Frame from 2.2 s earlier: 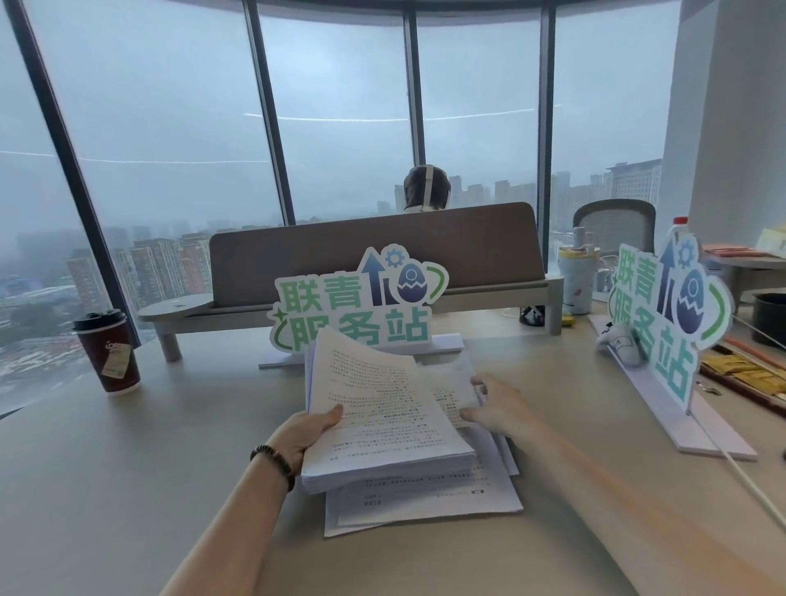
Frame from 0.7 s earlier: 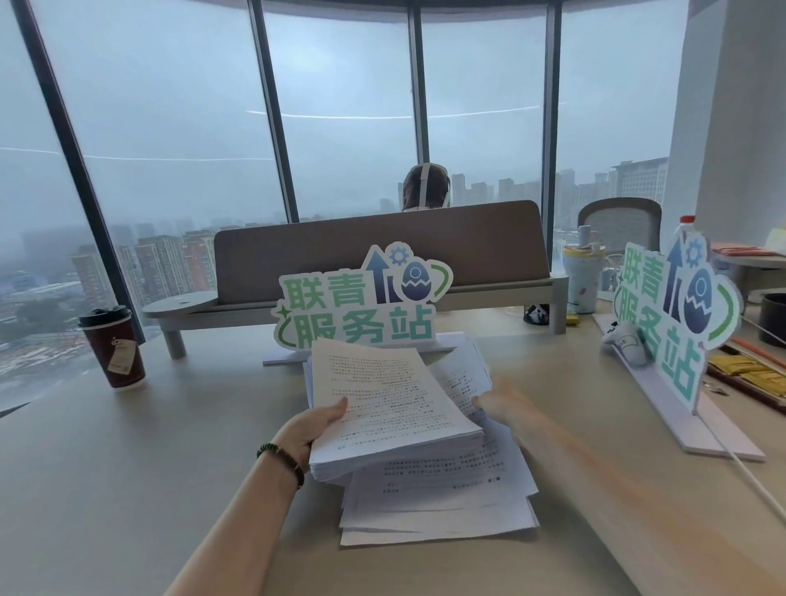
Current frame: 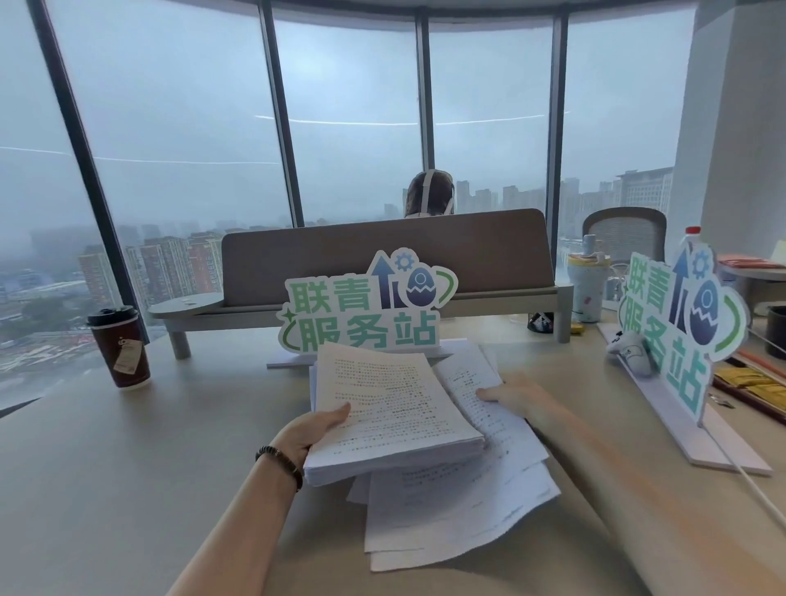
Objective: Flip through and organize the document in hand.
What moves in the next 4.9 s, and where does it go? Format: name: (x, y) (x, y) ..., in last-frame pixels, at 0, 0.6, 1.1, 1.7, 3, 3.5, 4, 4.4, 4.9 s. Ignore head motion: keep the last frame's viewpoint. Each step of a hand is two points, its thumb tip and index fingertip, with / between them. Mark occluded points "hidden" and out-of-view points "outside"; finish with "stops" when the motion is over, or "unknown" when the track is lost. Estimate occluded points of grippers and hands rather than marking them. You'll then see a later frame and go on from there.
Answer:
stack of printed white papers: (403, 424) (412, 389) (422, 399) (415, 407) (409, 333) (407, 337) (407, 342) stops
left hand: (354, 411)/(362, 413) (355, 415)/(359, 418) (353, 390)/(365, 399) (372, 409)/(378, 408) (358, 343)/(366, 337) (360, 343)/(368, 335) (356, 339)/(366, 336) (364, 343)/(373, 342) (371, 344)/(380, 340)
right hand: (480, 394)/(485, 398) (457, 283)/(448, 292) (468, 365)/(473, 365) (455, 395)/(455, 380) (451, 309)/(464, 277) (449, 321)/(468, 274) (444, 317)/(490, 259) (454, 317)/(487, 265) (451, 326)/(480, 289)

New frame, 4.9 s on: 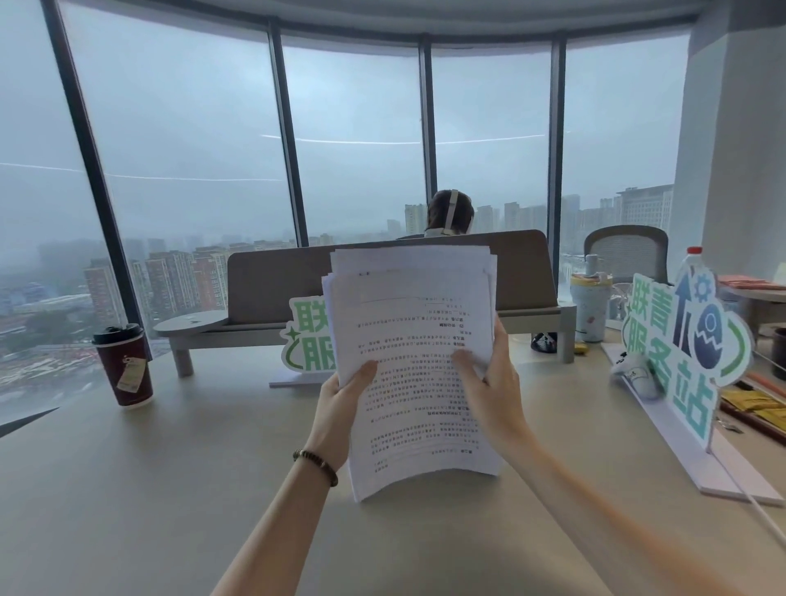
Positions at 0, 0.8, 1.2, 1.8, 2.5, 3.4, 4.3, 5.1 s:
stack of printed white papers: (415, 366) (421, 374) (420, 378) (418, 377) (416, 375) (416, 385) (414, 398) (421, 361)
left hand: (374, 366)/(384, 362) (384, 385)/(394, 381) (386, 382)/(394, 380) (381, 380)/(390, 382) (380, 371)/(385, 370) (381, 373)/(382, 371) (368, 380)/(384, 383) (362, 369)/(379, 362)
right hand: (455, 349)/(483, 312) (397, 288)/(375, 237) (389, 300)/(368, 257) (429, 312)/(465, 238) (448, 352)/(461, 349) (444, 345)/(462, 334) (444, 375)/(451, 367) (465, 349)/(471, 342)

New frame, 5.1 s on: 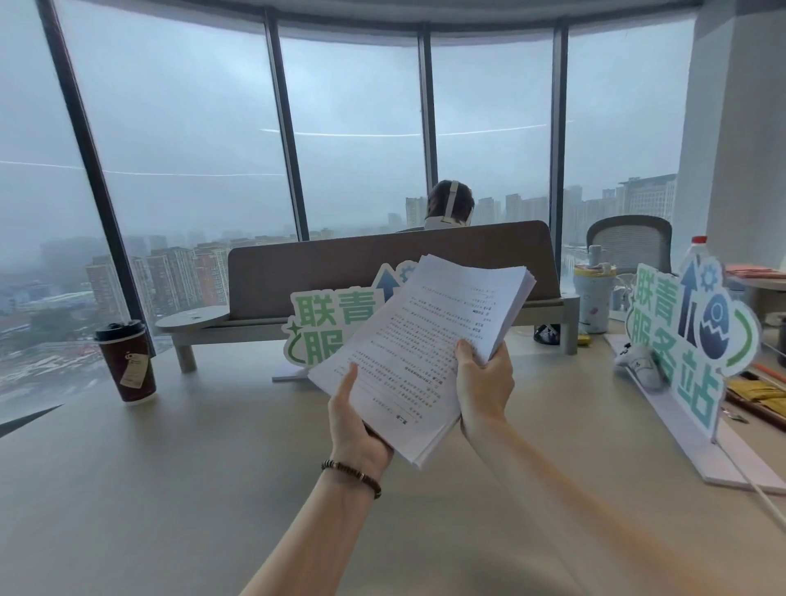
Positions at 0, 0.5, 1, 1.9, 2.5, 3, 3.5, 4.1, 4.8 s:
stack of printed white papers: (424, 354) (411, 360) (394, 366) (394, 386) (392, 394) (412, 382) (433, 392) (410, 361) (406, 362)
left hand: (364, 363)/(381, 356) (374, 383)/(370, 372) (333, 378)/(334, 366) (341, 396)/(342, 387) (337, 398)/(339, 395) (371, 389)/(374, 386) (317, 343)/(376, 350) (377, 382)/(383, 373) (385, 389)/(383, 384)
right hand: (468, 341)/(474, 335) (470, 340)/(463, 342) (466, 370)/(465, 345) (464, 382)/(468, 360) (465, 398)/(466, 383) (458, 379)/(453, 383) (470, 372)/(471, 364) (445, 348)/(458, 328) (438, 366)/(436, 365)

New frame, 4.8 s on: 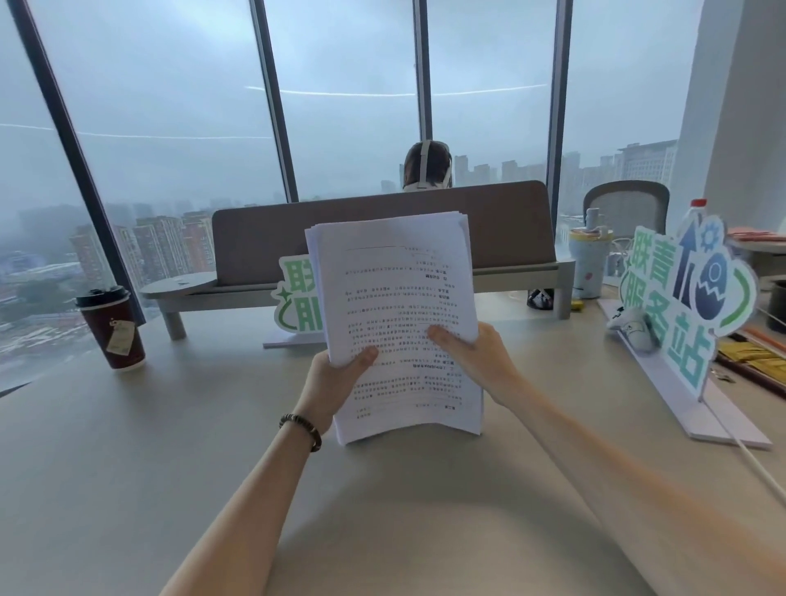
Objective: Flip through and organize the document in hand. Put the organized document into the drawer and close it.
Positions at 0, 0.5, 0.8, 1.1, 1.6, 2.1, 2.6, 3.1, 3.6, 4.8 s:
stack of printed white papers: (398, 324) (407, 347) (424, 321) (415, 324) (393, 331) (391, 349) (388, 346) (384, 350) (359, 347) (98, 435)
left hand: (376, 351)/(374, 347) (326, 325)/(367, 326) (385, 331)/(393, 331) (380, 345)/(376, 334) (333, 338)/(334, 327) (332, 356)/(333, 350) (333, 355)/(332, 353) (328, 362)/(327, 358) (297, 352)/(302, 350) outside
right hand: (431, 328)/(428, 327) (437, 344)/(434, 350) (453, 327)/(450, 332) (455, 317)/(446, 325) (468, 329)/(476, 318) (458, 331)/(459, 322) (450, 345)/(453, 330) (446, 354)/(448, 337) (432, 325)/(425, 321) (205, 369)/(191, 369)

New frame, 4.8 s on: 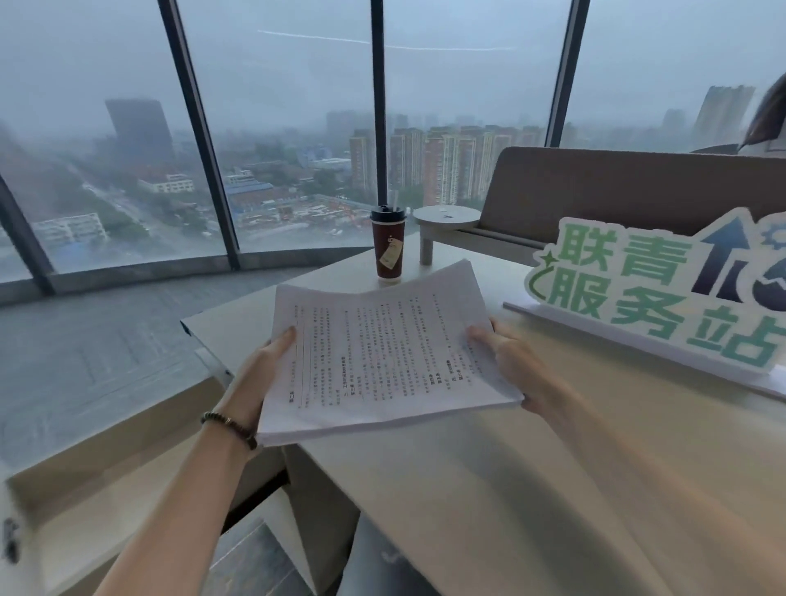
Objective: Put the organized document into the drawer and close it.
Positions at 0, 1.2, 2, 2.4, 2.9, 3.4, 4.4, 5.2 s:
stack of printed white papers: (381, 354) (74, 435) (82, 457) (108, 463) (125, 471) (128, 475) (102, 444) (102, 444)
beige wooden drawer: (129, 492) (129, 492) (129, 492) (129, 492) (129, 492) (129, 492) (129, 492) (156, 457)
left hand: (294, 330)/(314, 335) outside/(26, 460) (5, 476)/(25, 489) (42, 505)/(54, 498) (77, 502)/(49, 515) (93, 500)/(21, 517) outside (39, 514)/(52, 502)
right hand: (471, 329)/(457, 322) (192, 384)/(183, 380) (193, 418)/(189, 419) (199, 427)/(195, 430) (216, 433)/(221, 425) (211, 436)/(229, 420) (166, 368)/(182, 346) (214, 346)/(218, 335)

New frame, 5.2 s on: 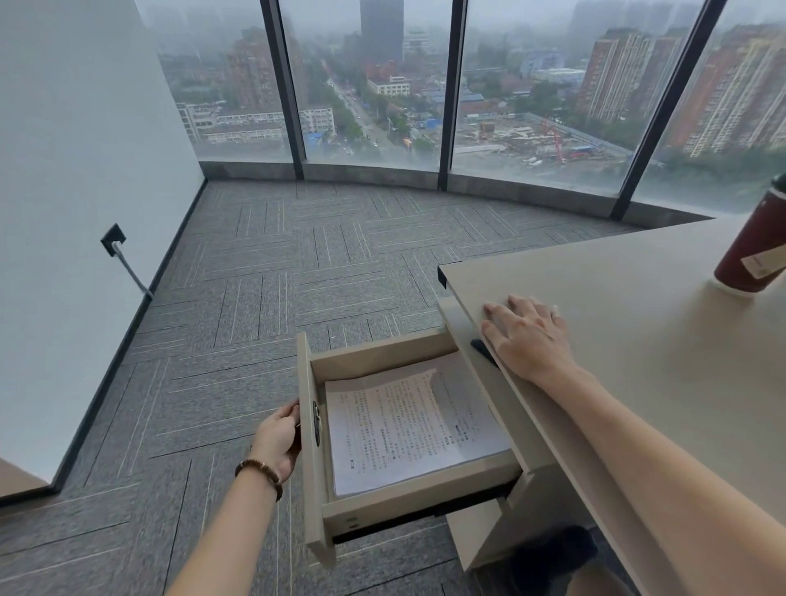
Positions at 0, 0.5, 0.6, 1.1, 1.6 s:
beige wooden drawer: (407, 428) (436, 420) (442, 418) (465, 412) (468, 394)
left hand: (300, 413)/(309, 404) (370, 397)/(376, 388) (384, 394)/(389, 384) (441, 382)/(441, 372) (460, 376)/(456, 367)

